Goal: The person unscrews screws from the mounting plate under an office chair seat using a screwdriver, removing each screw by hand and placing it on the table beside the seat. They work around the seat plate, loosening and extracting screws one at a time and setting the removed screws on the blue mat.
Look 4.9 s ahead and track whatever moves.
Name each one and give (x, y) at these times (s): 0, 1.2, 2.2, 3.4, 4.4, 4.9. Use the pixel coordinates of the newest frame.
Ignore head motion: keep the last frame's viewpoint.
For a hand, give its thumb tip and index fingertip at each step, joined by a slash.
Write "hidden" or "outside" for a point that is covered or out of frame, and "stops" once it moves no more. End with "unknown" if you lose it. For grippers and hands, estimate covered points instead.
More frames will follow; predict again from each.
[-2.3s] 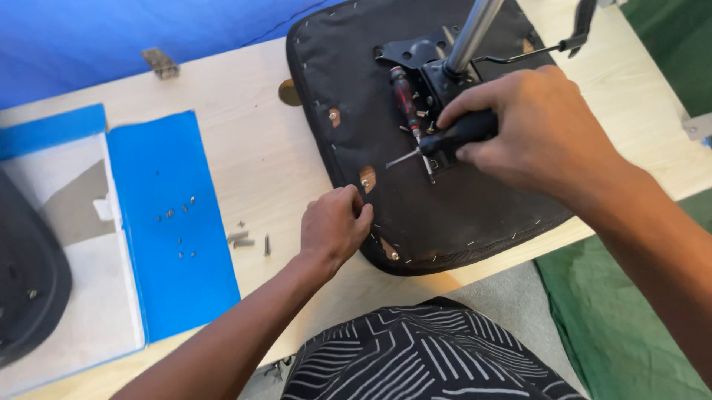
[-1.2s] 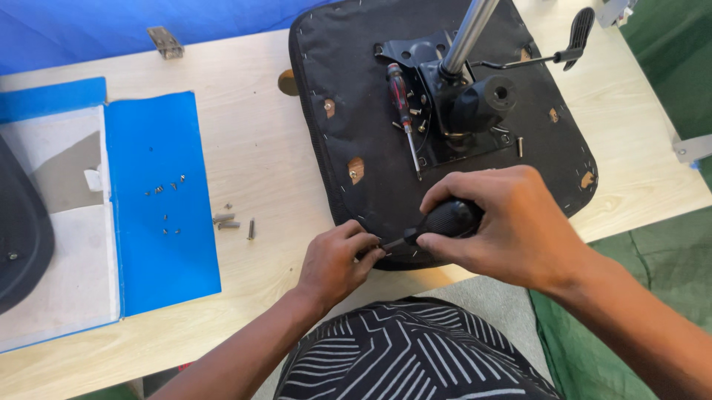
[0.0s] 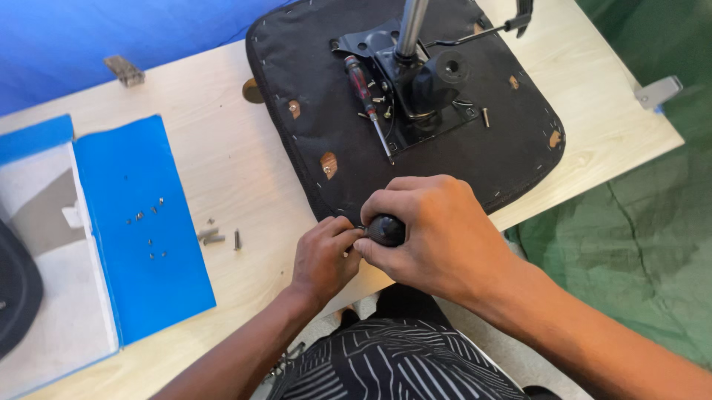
black-handled screwdriver: (384, 230) (368, 218) (367, 237) (366, 236) (365, 238) (357, 239)
right hand: (363, 248)/(373, 220) (359, 238)/(359, 204) (392, 245)/(383, 234) (367, 251)/(365, 235) (369, 251)/(367, 237) (361, 250)/(357, 239)

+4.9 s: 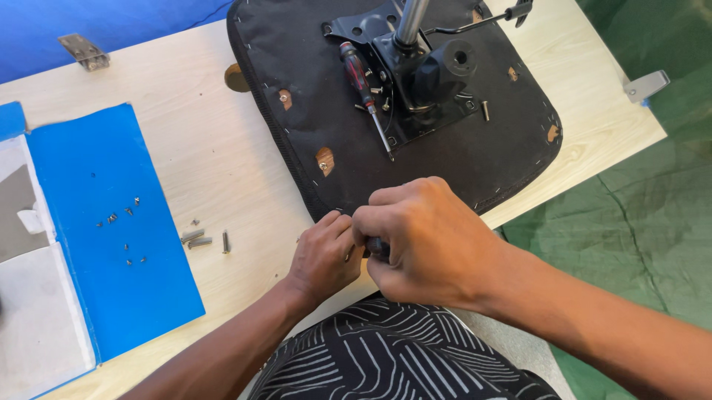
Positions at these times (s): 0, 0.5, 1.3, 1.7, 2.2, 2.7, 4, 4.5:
black-handled screwdriver: (376, 246) (385, 224) (447, 215) (437, 228) (423, 235) (409, 234) (393, 228) (406, 213)
left hand: (361, 241)/(358, 241) (361, 242)/(356, 240) (362, 257)/(355, 237) (365, 254)/(357, 237) (371, 250)/(359, 238) (373, 246)/(362, 241) (378, 237)/(368, 242) (374, 243)/(361, 241)
right hand: (380, 257)/(376, 246) (379, 236)/(381, 223) (443, 210)/(446, 200) (431, 233)/(431, 226) (417, 242)/(415, 235) (399, 247)/(402, 238) (440, 227)/(416, 225) (424, 221)/(401, 213)

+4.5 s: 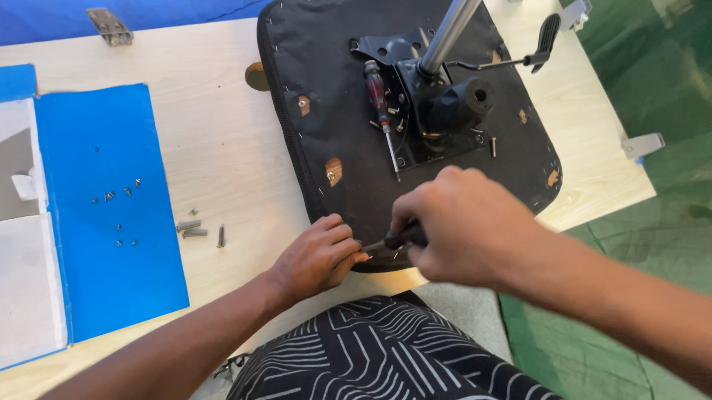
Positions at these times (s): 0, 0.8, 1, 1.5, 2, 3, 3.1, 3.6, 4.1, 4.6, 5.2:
black-handled screwdriver: (403, 237) (354, 167) (350, 171) stops
silver screw: (493, 147) (493, 147) (493, 147) (493, 147) (499, 145) (510, 142) (507, 146) (557, 149) (593, 168) (587, 169) (593, 158)
left hand: (367, 259)/(354, 256) (351, 252)/(346, 245) (356, 246)/(358, 244) (388, 157)/(386, 136) (375, 151)/(378, 113) (385, 147)/(401, 107) (409, 142)/(424, 111) (527, 170)/(528, 151) (535, 184)/(541, 171) (536, 183)/(537, 175) (542, 169)/(542, 161)
right hand: (419, 247)/(398, 236) (362, 203)/(362, 160) (361, 210)/(365, 167) (397, 164)/(405, 144) (460, 153)/(466, 145) (486, 141)/(485, 131) (482, 147)/(479, 138) (516, 154)/(516, 148) (551, 186)/(550, 176) (548, 180)/(545, 174) (552, 170)/(548, 163)

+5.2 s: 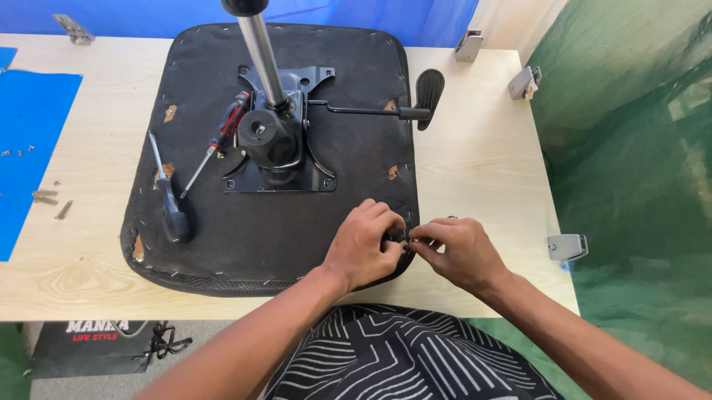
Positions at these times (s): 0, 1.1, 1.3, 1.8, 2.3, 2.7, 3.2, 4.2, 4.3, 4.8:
left hand: (393, 241)/(399, 232) (390, 246)/(400, 234) (389, 246)/(400, 234) (398, 246)/(406, 223) (394, 247)/(405, 224) (388, 245)/(404, 226) (389, 245)/(402, 227) (390, 241)/(401, 227) (386, 240)/(399, 226) (377, 236)/(389, 222)
right hand: (411, 246)/(411, 237) (403, 247)/(416, 243) (399, 243)/(417, 245) (415, 252)/(416, 239) (415, 252)/(411, 242) (406, 248)/(427, 251) (410, 256)/(416, 236) (408, 257)/(411, 252) (407, 254)/(419, 250) (403, 249)/(427, 249)

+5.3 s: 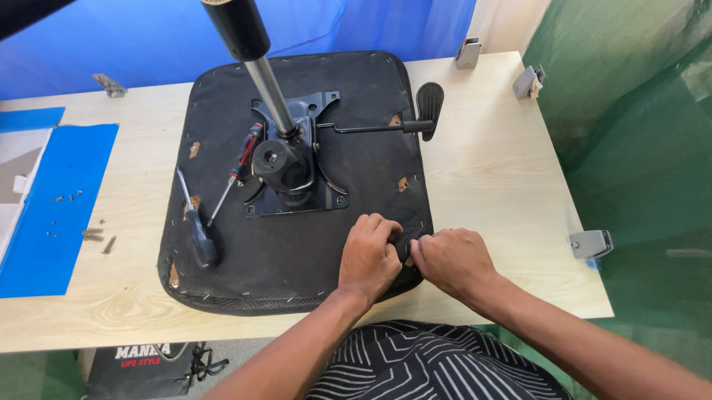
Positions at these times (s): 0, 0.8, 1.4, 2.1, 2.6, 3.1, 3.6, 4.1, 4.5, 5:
red and black screwdriver: (245, 154) (244, 153) (238, 150) (240, 159) (272, 163) (421, 202) (485, 210) (476, 215) (466, 205) (450, 229)
left hand: (386, 245)/(397, 234) (238, 193)/(216, 170) (226, 184)/(223, 180) (235, 200)/(229, 192) (266, 202)/(259, 190) (392, 237)/(391, 226) (433, 262)/(426, 253) (431, 259)/(429, 251) (431, 257)/(430, 248) (422, 263)/(424, 265)
right hand: (409, 243)/(433, 260) (407, 260)/(429, 262) (399, 259)/(432, 262) (399, 254)/(432, 265) (388, 215)/(398, 185) (406, 217)/(415, 181) (454, 216)/(467, 193) (445, 226)/(460, 206) (454, 228)/(446, 198) (424, 246)/(436, 215)

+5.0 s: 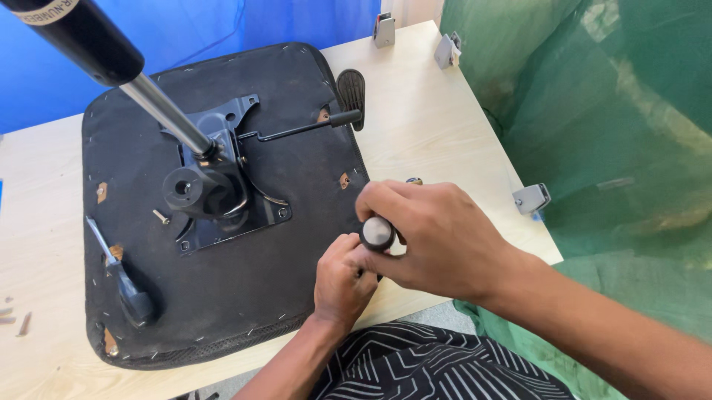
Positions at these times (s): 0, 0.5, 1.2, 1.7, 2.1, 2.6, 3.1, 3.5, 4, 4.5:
red and black screwdriver: (377, 237) (376, 218) (374, 223) (388, 220) (374, 224) (358, 234) (370, 216) (371, 222) (375, 223) (369, 218)
left hand: (373, 259)/(376, 261) (385, 258)/(379, 249) (387, 257)/(379, 253) (380, 256)/(379, 255) (379, 255)/(374, 252) (375, 257)/(373, 254) (375, 251)/(374, 253) (384, 251)/(378, 250) (381, 254)/(384, 247) (384, 251)/(384, 245)
right hand: (363, 250)/(367, 216) (376, 240)/(365, 209) (382, 243)/(361, 217) (369, 251)/(362, 202) (366, 250)/(366, 212) (369, 254)/(350, 228) (366, 247)/(355, 216) (365, 247)/(375, 211) (374, 250)/(361, 225) (372, 248)/(355, 209)

